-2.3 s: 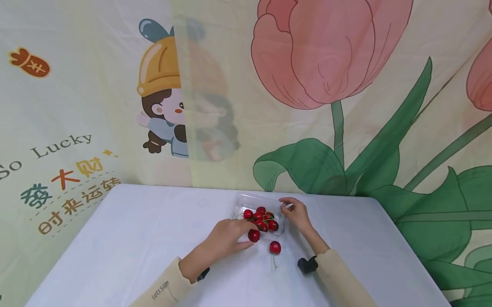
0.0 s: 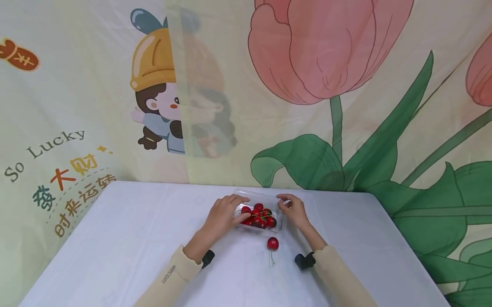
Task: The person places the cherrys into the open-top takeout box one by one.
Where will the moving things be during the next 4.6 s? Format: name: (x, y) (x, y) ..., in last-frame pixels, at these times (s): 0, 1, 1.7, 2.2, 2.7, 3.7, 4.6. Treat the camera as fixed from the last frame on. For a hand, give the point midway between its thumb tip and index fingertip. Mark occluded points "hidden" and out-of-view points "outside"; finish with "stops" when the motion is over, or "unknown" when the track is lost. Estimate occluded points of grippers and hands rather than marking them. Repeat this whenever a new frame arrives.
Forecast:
red cherry: (273, 243) (273, 243) (273, 244) (274, 246) (273, 250) (266, 229) (252, 204)
left hand: (249, 210) (268, 248) (271, 247) (273, 250) (271, 252) (264, 232) (251, 206)

